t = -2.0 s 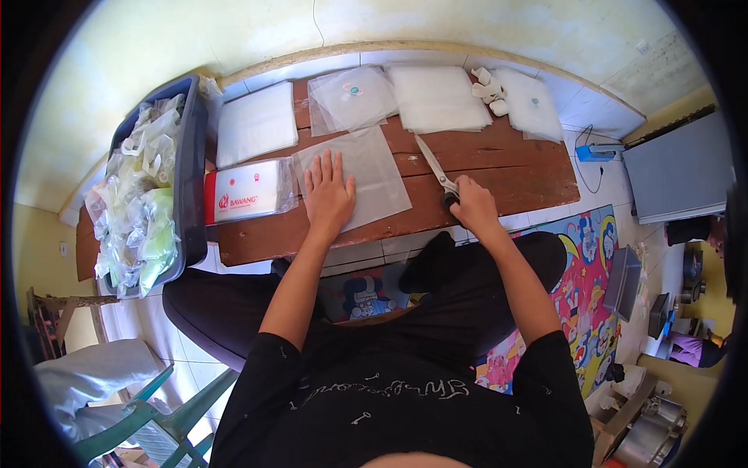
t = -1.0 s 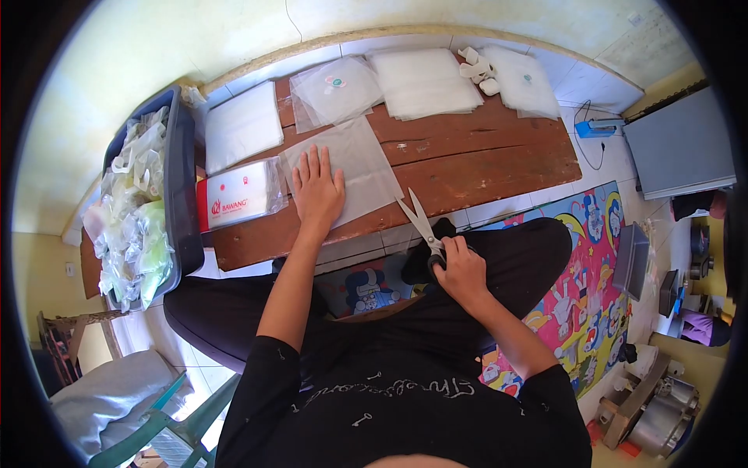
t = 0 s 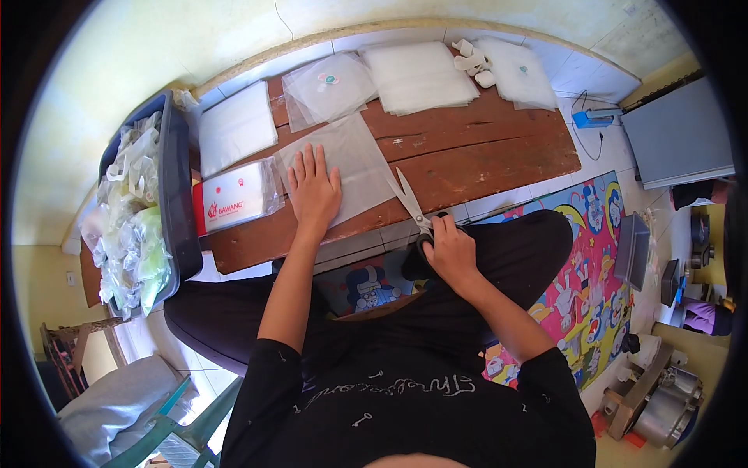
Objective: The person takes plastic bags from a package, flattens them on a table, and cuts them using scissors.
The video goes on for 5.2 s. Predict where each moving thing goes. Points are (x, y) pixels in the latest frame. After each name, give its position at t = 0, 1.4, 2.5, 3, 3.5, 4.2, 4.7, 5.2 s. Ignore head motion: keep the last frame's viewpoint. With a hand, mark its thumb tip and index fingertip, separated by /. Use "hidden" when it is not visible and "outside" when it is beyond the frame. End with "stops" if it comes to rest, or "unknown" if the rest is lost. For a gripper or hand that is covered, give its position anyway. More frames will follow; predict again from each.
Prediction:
black-handled scissors: (421, 220) (416, 212) (416, 213) (418, 213) (413, 205) (409, 198) stops
right hand: (426, 243)/(435, 222) (421, 234)/(429, 214) (420, 236)/(431, 220) (421, 234)/(432, 218) (414, 225)/(427, 210) (405, 219)/(424, 205) stops

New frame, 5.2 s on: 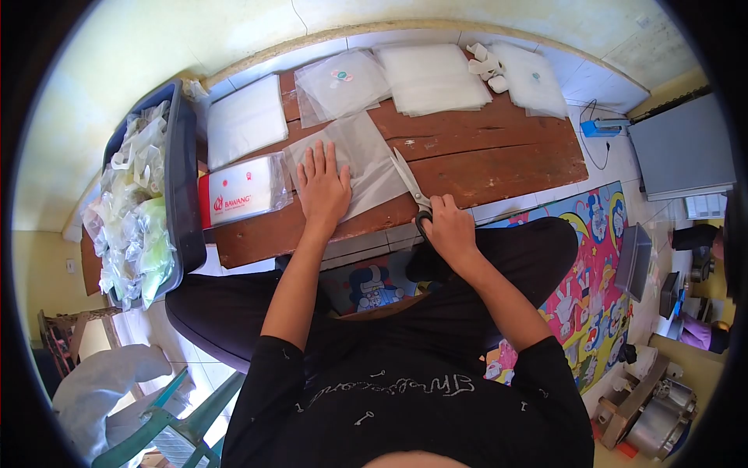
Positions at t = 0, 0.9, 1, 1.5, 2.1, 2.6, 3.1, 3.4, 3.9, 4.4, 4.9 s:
black-handled scissors: (421, 200) (408, 178) (407, 176) (404, 158) (399, 144) (415, 101) (444, 161) (440, 163) stops
clear plastic bag piece: hidden hidden hidden (354, 168) (354, 168) (353, 168) (351, 170) (346, 172) (373, 154) (367, 124) (423, 59)
right hand: (419, 219)/(436, 208) (406, 197)/(424, 186) (406, 195)/(423, 185) (410, 177)/(420, 167) (407, 162)/(417, 152) (410, 120)/(430, 113) (445, 177)/(458, 165) (446, 180)/(454, 166) (417, 146)/(423, 111) (419, 109)/(414, 110) (463, 59)/(460, 53)

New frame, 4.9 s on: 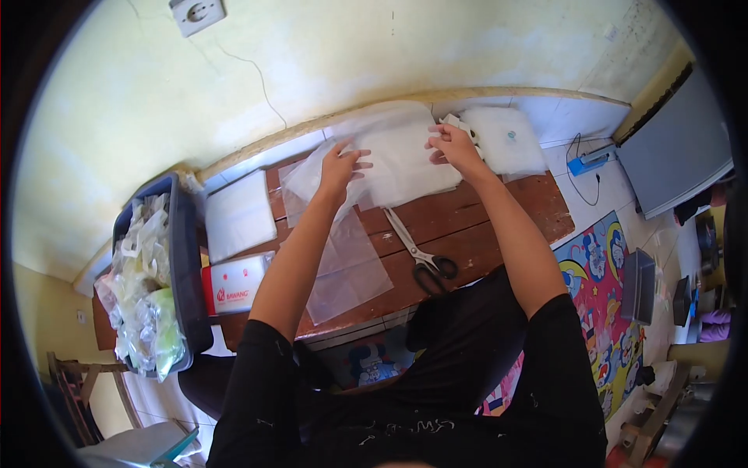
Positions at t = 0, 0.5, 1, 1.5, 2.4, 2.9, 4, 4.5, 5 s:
clear plastic bag piece: (392, 150) (402, 160) (404, 163) (400, 160) hidden hidden hidden hidden hidden
stack of clear bags with teal and pink stickers: (307, 181) (307, 181) (321, 179) (322, 180) (320, 189) (307, 183) (299, 176) (294, 164) (295, 163)
left hand: (359, 154)/(352, 140) (370, 156)/(357, 139) (355, 179)/(350, 158) (319, 192)/(309, 179) (303, 185)/(297, 185) (287, 178)/(281, 172) (280, 170)/(280, 168) (286, 176)/(278, 165) (287, 175)/(280, 166)
right hand: (430, 144)/(428, 135) (432, 155)/(433, 147) (442, 148)/(444, 141) (399, 160)/(400, 146) (328, 165)/(340, 162) (314, 150)/(335, 140) (310, 167)/(312, 161) (314, 169)/(312, 156) (319, 172)/(316, 160)

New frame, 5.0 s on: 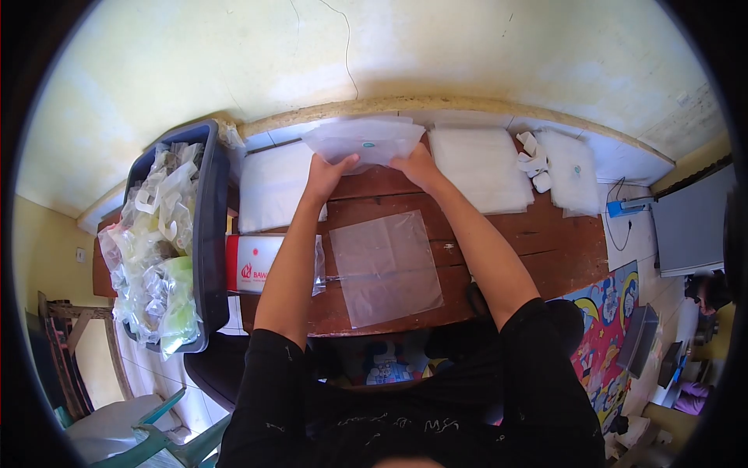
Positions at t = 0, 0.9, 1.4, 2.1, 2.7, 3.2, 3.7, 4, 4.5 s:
clear plastic bag piece: (386, 269) (386, 269) (392, 276) (389, 285) (378, 256) (361, 256) (284, 190) stops
stack of clear bags with teal and pink stickers: (366, 143) (376, 163) stops
left hand: (356, 154)/(348, 141) (359, 210)/(346, 186) (388, 294)/(387, 264) (370, 292)/(369, 278) (339, 260)/(342, 253) (319, 264)/(317, 236) (250, 203)/(251, 205) (245, 195)/(243, 195) (245, 194)/(236, 183)
right hand: (389, 158)/(387, 144) (404, 206)/(416, 186) (409, 279)/(420, 259) (412, 266)/(413, 251) (427, 233)/(443, 215) (400, 241)/(407, 216) (310, 171)/(311, 165) (312, 162)/(311, 158) (315, 169)/(314, 160)

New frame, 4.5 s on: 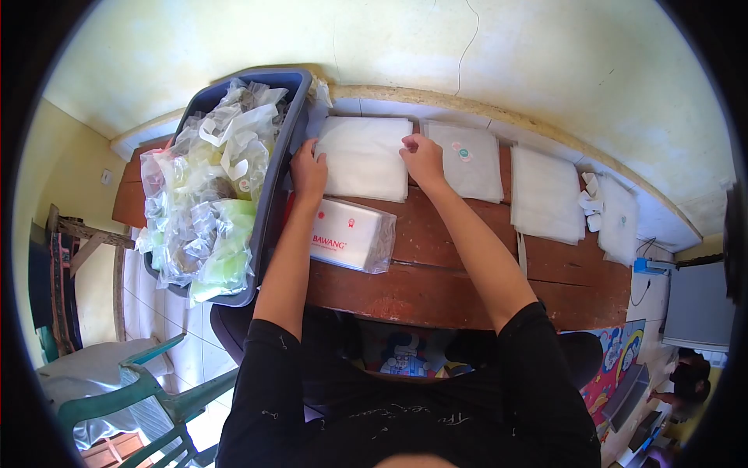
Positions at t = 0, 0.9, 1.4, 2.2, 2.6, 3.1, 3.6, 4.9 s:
long clear plastic bag: hidden hidden hidden hidden (380, 240) (406, 243) (425, 239) (473, 270)
left hand: (322, 154)/(316, 140) (357, 282)/(369, 212) (355, 277)/(364, 214) (374, 268)/(371, 210) (377, 258)/(379, 213) (373, 254)/(380, 219) (374, 253)/(380, 219) (427, 255)/(428, 256)
right hand: (404, 150)/(404, 142) (388, 255)/(374, 246) (369, 246)/(363, 238) (371, 247)/(371, 242) (397, 251)/(394, 248) (447, 248)/(447, 247) (478, 232)/(481, 229) (537, 230)/(524, 233)

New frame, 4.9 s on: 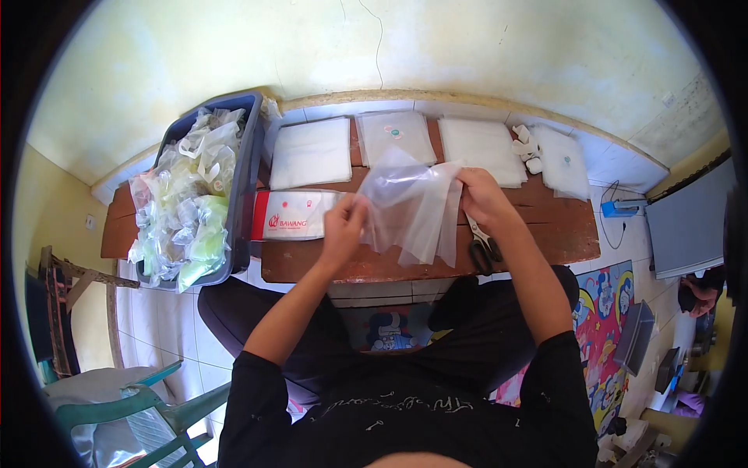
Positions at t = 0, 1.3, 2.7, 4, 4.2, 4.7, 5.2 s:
long clear plastic bag: (409, 208) (423, 216) (397, 223) (393, 221) (393, 221) (395, 219) (400, 218)
left hand: (366, 203)/(369, 207) (348, 215)/(347, 223) (366, 227)/(365, 231) (364, 244)/(350, 249) (373, 235)/(359, 226) unknown
right hand: (456, 163)/(446, 169) (486, 181)/(490, 167) (370, 189)/(374, 166) (402, 238)/(402, 213) (402, 241)/(401, 215) (403, 239)/(402, 214) (413, 237)/(411, 213)

